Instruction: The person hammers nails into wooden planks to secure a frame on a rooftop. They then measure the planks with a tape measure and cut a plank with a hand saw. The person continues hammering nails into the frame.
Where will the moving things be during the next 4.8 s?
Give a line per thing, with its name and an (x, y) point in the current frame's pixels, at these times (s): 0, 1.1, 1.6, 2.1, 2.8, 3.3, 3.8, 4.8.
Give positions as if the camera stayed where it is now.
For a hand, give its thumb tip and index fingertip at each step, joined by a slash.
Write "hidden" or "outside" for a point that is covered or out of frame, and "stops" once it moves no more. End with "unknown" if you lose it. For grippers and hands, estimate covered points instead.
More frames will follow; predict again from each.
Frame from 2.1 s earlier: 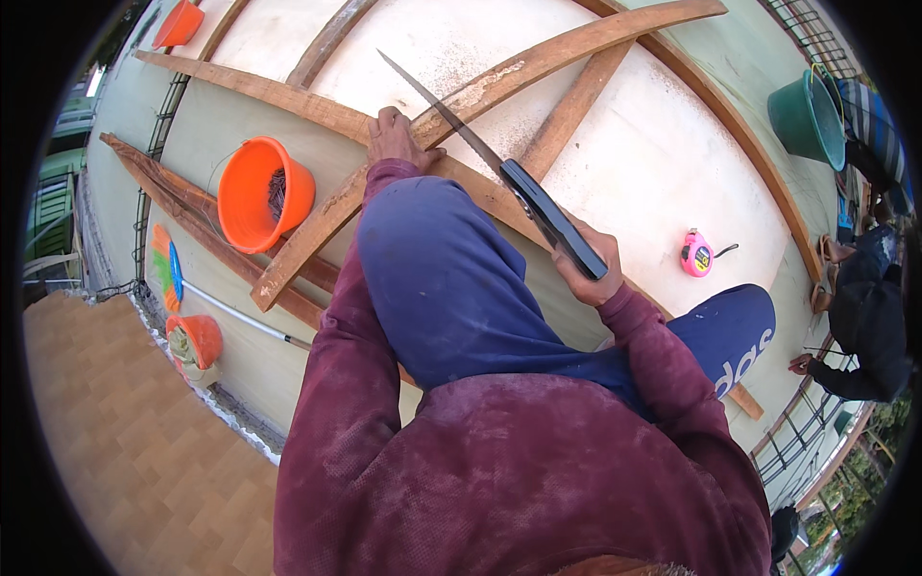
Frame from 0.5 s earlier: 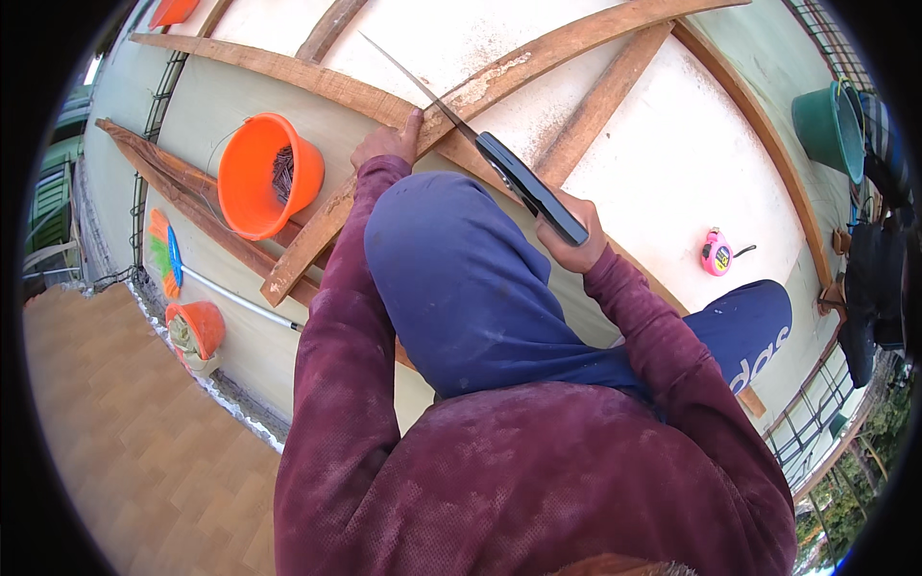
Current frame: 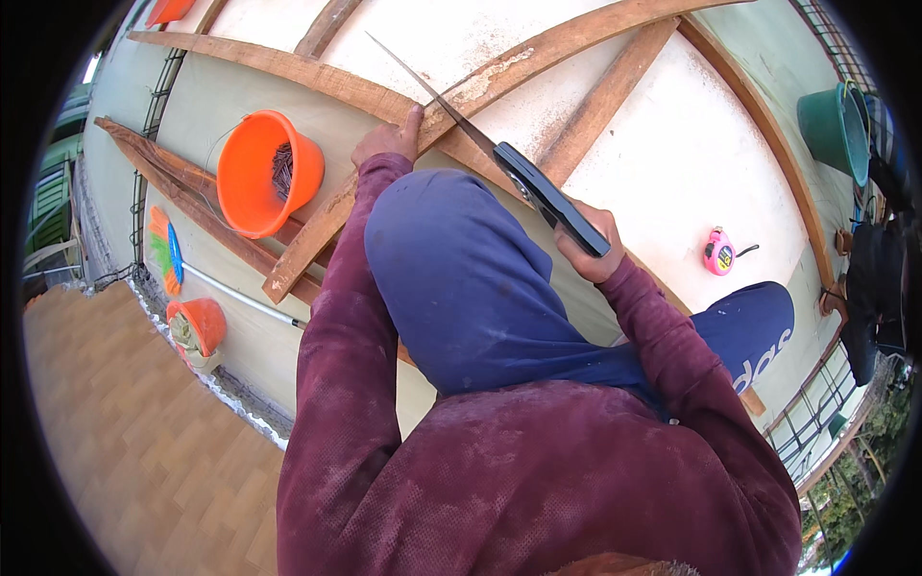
hand saw with black handle: (493, 150) (479, 151) (477, 146) (476, 146) (535, 225) (520, 214) (558, 187) (482, 48)
short wooden plank with white flecks: (326, 223) (315, 231) (313, 229) (312, 230) (307, 233) (306, 231) (310, 238) (307, 188)
left hand: (416, 112)/(392, 144) (410, 113)/(385, 149) (410, 106)/(384, 138) (408, 106)/(384, 140) (392, 116)/(368, 149) (393, 116)/(371, 149) (387, 115)/(366, 148) (342, 156)/(322, 158)
right hand: (561, 239)/(549, 204) (561, 250)/(544, 198) (545, 239)/(531, 207) (545, 240)/(532, 192) (597, 307)/(584, 257) (585, 307)/(573, 253) (620, 295)/(618, 242) (714, 167)/(692, 131)

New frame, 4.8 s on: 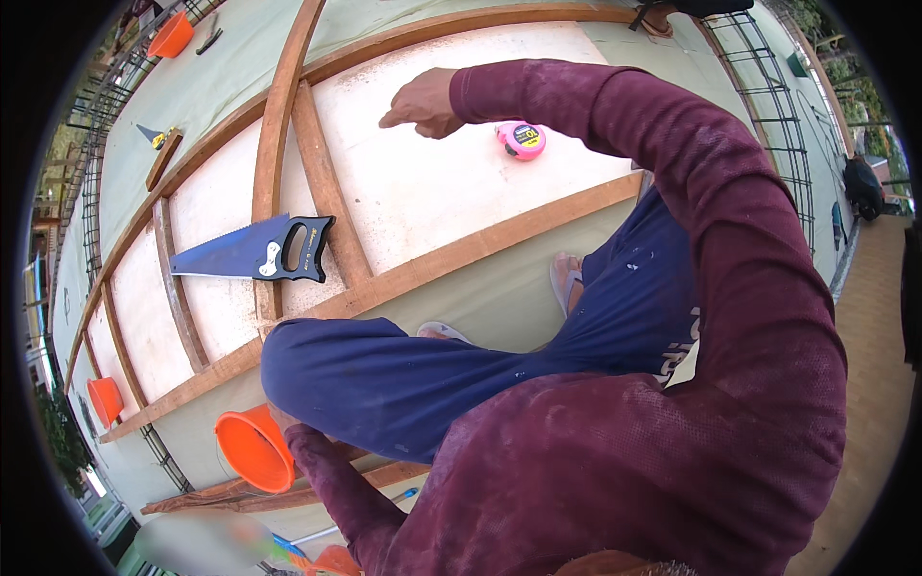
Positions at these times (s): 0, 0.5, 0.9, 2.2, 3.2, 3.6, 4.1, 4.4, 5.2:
short wooden plank with white flecks: (282, 418) (205, 436) (134, 496) (526, 104) (573, 97) stops
pink tape measure: (521, 140) (521, 140) (521, 140) (650, 256) (671, 234) stops
left hand: (277, 383)/(273, 392) (241, 444)/(211, 457) unknown
right hand: (422, 116)/(386, 121) (588, 120)/(576, 127) (545, 116)/(533, 98) (639, 260)/(657, 238) (616, 181)/(621, 158) (609, 187)/(617, 161) (610, 182)/(616, 156) stops

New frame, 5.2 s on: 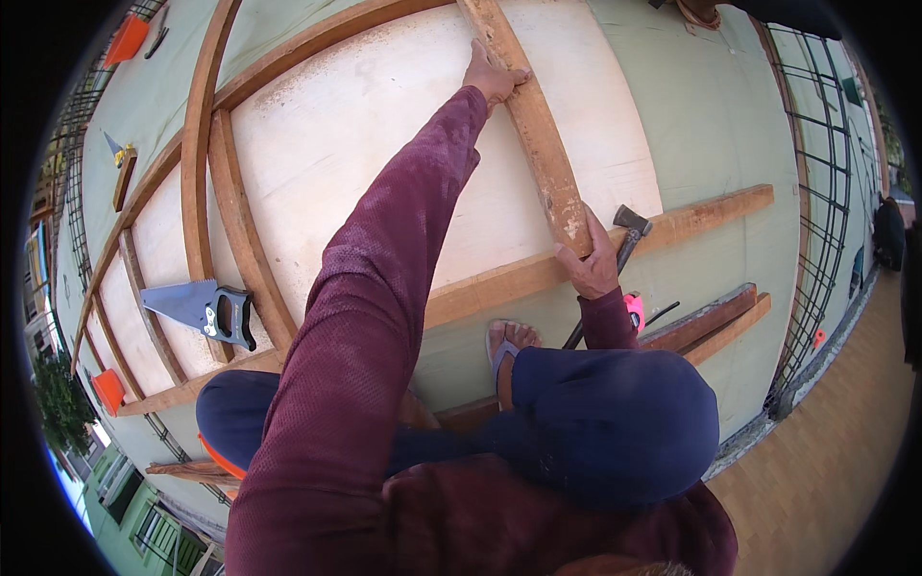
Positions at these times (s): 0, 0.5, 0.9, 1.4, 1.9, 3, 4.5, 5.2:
short wooden plank with white flecks: (533, 118) (537, 135) (543, 129) (534, 115) (523, 113) (529, 112) (515, 125) (529, 164)
metal hatchet hammer: (625, 249) (625, 249) (625, 249) (613, 262) (612, 258) (618, 259) (615, 260) (609, 302)
left hand: (529, 71)/(472, 41) (554, 160)/(531, 147) (564, 155)/(526, 142) (559, 153)/(536, 144) (550, 155)/(527, 146) (551, 109)/(526, 114) (530, 98)/(497, 96) (534, 96)/(505, 101)
right hand: (558, 246)/(579, 201) (563, 239)/(583, 197) (605, 291)/(626, 283) (574, 280)/(579, 272) (572, 276)/(577, 267) (578, 280)/(583, 271) (585, 287)/(590, 277) (603, 323)/(611, 319)

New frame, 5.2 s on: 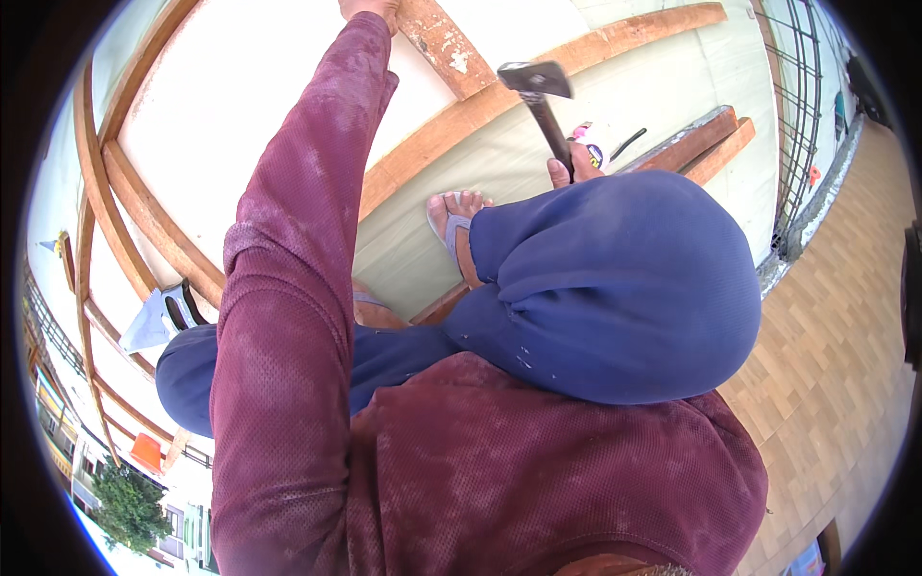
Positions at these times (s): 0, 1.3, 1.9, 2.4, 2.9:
short wooden plank with white flecks: (421, 20) (447, 11) (452, 5) (460, 7) (469, 8)
metal hatchet hammer: (547, 121) (545, 99) (513, 121) (502, 147) (514, 98)
right hand: (558, 157)/(569, 152) (552, 143)/(564, 136) (583, 138)/(579, 112) (577, 133)/(553, 103) (583, 115)/(570, 88)

